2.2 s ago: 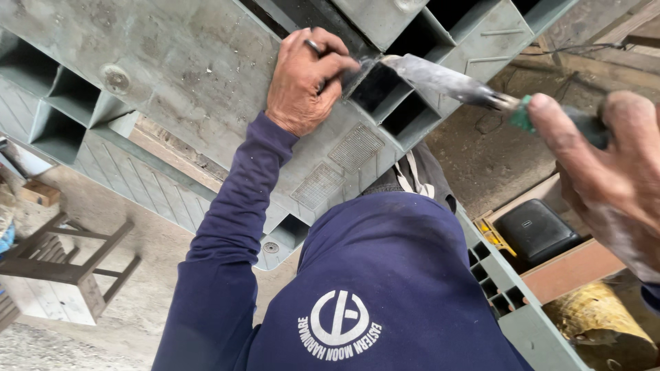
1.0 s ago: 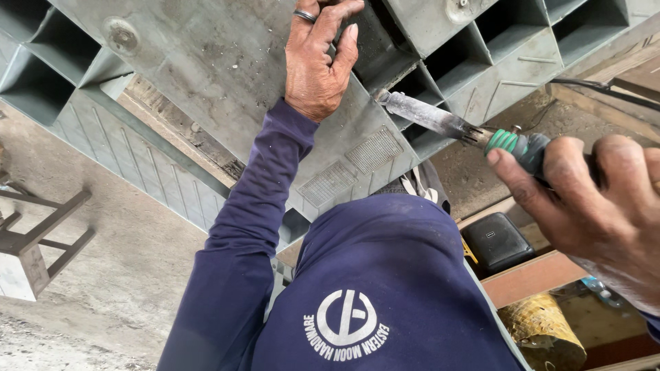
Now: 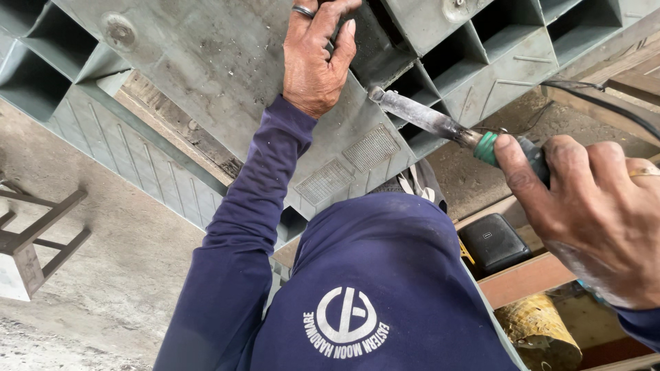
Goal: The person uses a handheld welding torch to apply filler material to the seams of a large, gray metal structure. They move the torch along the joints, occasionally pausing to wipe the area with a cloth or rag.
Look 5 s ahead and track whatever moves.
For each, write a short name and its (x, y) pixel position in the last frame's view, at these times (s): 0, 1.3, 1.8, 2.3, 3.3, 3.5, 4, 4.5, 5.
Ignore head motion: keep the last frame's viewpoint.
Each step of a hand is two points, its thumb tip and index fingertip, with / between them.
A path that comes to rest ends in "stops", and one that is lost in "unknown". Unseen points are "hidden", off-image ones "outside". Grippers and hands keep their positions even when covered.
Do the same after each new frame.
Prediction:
soldering iron with green and black handle: (458, 133) (512, 103) (513, 124) (474, 134) (499, 158) (467, 170) (465, 150) (499, 143) (501, 105)
left hand: (351, 23)/(355, 2) (354, 21)/(358, 0) (357, 34)/(369, 13) (372, 72)/(377, 76) (366, 59)/(383, 54) (371, 46)/(381, 34) (371, 53)/(375, 48) (377, 57)/(378, 53) (377, 64)/(383, 56)
right hand: (541, 173)/(508, 142) (579, 154)/(564, 114) (575, 178)/(565, 132) (537, 185)/(524, 136) (525, 212)/(535, 169) (493, 221)/(487, 191) (493, 191)/(474, 169) (511, 203)/(531, 155) (563, 175)/(537, 128)

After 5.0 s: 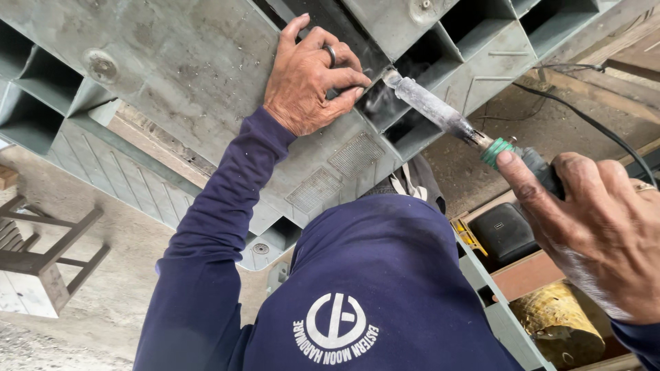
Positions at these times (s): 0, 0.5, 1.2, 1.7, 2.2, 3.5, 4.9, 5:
soldering iron with green and black handle: (472, 135) (475, 130) (511, 182) (485, 108) (354, 121) (330, 112) stops
left hand: (358, 94)/(364, 86) (358, 96)/(364, 87) (317, 60)/(314, 34) (281, 49)/(272, 30) (322, 161)/(323, 146) (293, 137)/(284, 126) (298, 137)/(288, 125) (299, 137)/(288, 125)
right hand: (531, 201)/(504, 158) (543, 192)/(507, 151) (538, 247)/(536, 206) (505, 185)/(494, 159) (349, 171)/(353, 142) outside outside outside

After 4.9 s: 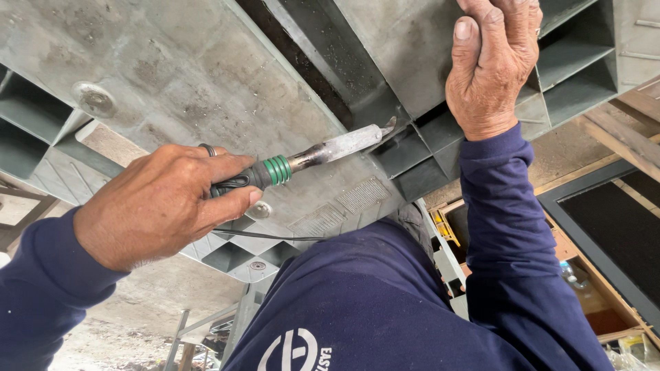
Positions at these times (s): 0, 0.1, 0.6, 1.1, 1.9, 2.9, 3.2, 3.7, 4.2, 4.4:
soldering iron with green and black handle: (301, 161) (298, 163) (294, 169) (296, 166) (291, 176) (297, 170) (305, 169) (322, 164) (330, 155) (332, 155)
left hand: (261, 201)/(255, 175) (262, 201)/(254, 176) (255, 210)/(248, 184) (258, 204)/(247, 175) (256, 219)/(246, 198) (256, 196)/(225, 204) (263, 202)/(224, 232) (282, 210)/(246, 221) (292, 198)/(253, 220) (293, 195)/(249, 222)
right hand: (466, 18)/outside (466, 17)/(462, 1) (473, 15)/outside (469, 15)/outside (467, 9)/outside outside outside outside stops

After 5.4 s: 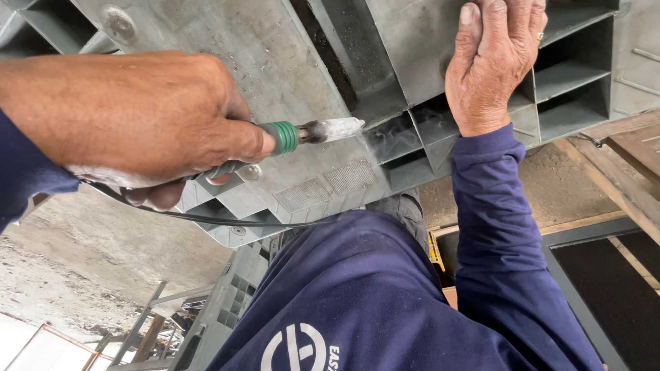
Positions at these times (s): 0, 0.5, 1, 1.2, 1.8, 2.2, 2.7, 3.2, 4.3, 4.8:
soldering iron with green and black handle: (303, 134) (304, 136) (288, 163) (405, 171) (465, 220) (439, 190) (428, 225) (416, 206) (434, 220) (440, 205)
left hand: (262, 142)/(206, 176) (268, 151)/(209, 193) (251, 228)/(266, 214) (369, 224)/(373, 190) (335, 125)/(337, 106) (367, 15)/outside (362, 47)/(362, 39) (388, 86)/(389, 78) (387, 92)/(376, 81) (380, 59)/(360, 53)
right hand: (471, 4)/outside (469, 1)/outside (544, 102)/(513, 85) (398, 224)/(369, 168) (404, 226)/(419, 218) (411, 223)/(424, 211) (424, 272)/(419, 245) (434, 241)/(407, 238) (420, 264)/(448, 232) (430, 247)/(463, 219)

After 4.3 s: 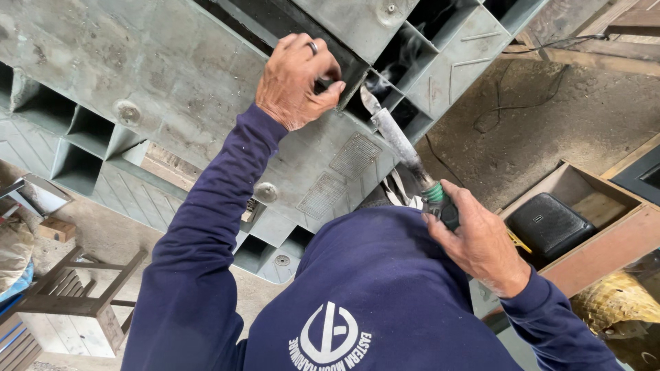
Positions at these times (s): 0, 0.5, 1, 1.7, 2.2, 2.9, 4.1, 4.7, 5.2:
soldering iron with green and black handle: (423, 177) (425, 163) (403, 184) (417, 169) (429, 152) (430, 153) (410, 171) (421, 162) (445, 140)
left hand: (339, 83)/(327, 79) (319, 58)/(304, 61) (283, 41)/(277, 52) (283, 35)/(277, 35) (289, 31)/(285, 34) (294, 26)/(289, 27) (337, 111)/(345, 100) (305, 40)/(293, 51) (299, 41)/(290, 43)
right hand: (425, 221)/(440, 184) (431, 205)/(450, 168) (438, 208)/(420, 207) (432, 214)/(441, 166) (443, 196)/(451, 152) (441, 200)/(450, 157) (448, 196)/(425, 199) (436, 208)/(444, 160) (443, 194)/(451, 151)

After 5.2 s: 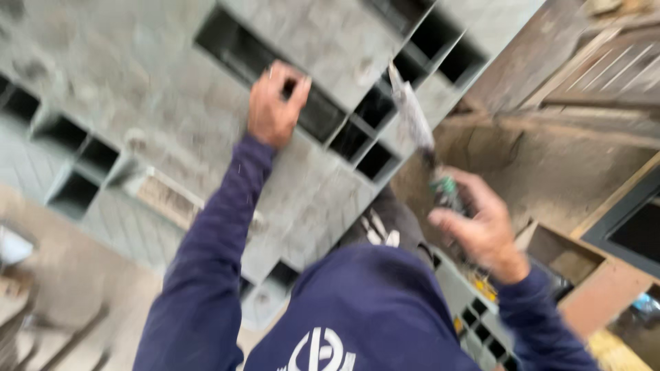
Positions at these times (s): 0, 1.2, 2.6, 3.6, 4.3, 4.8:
soldering iron with green and black handle: (433, 165) outside outside outside outside outside
worn wooden chair with slatted back: (577, 77) (577, 77) outside outside outside outside
left hand: (308, 77)/(300, 78) (613, 94)/(608, 86) outside outside outside outside
right hand: (432, 213)/(438, 175) (626, 56)/outside outside outside outside outside

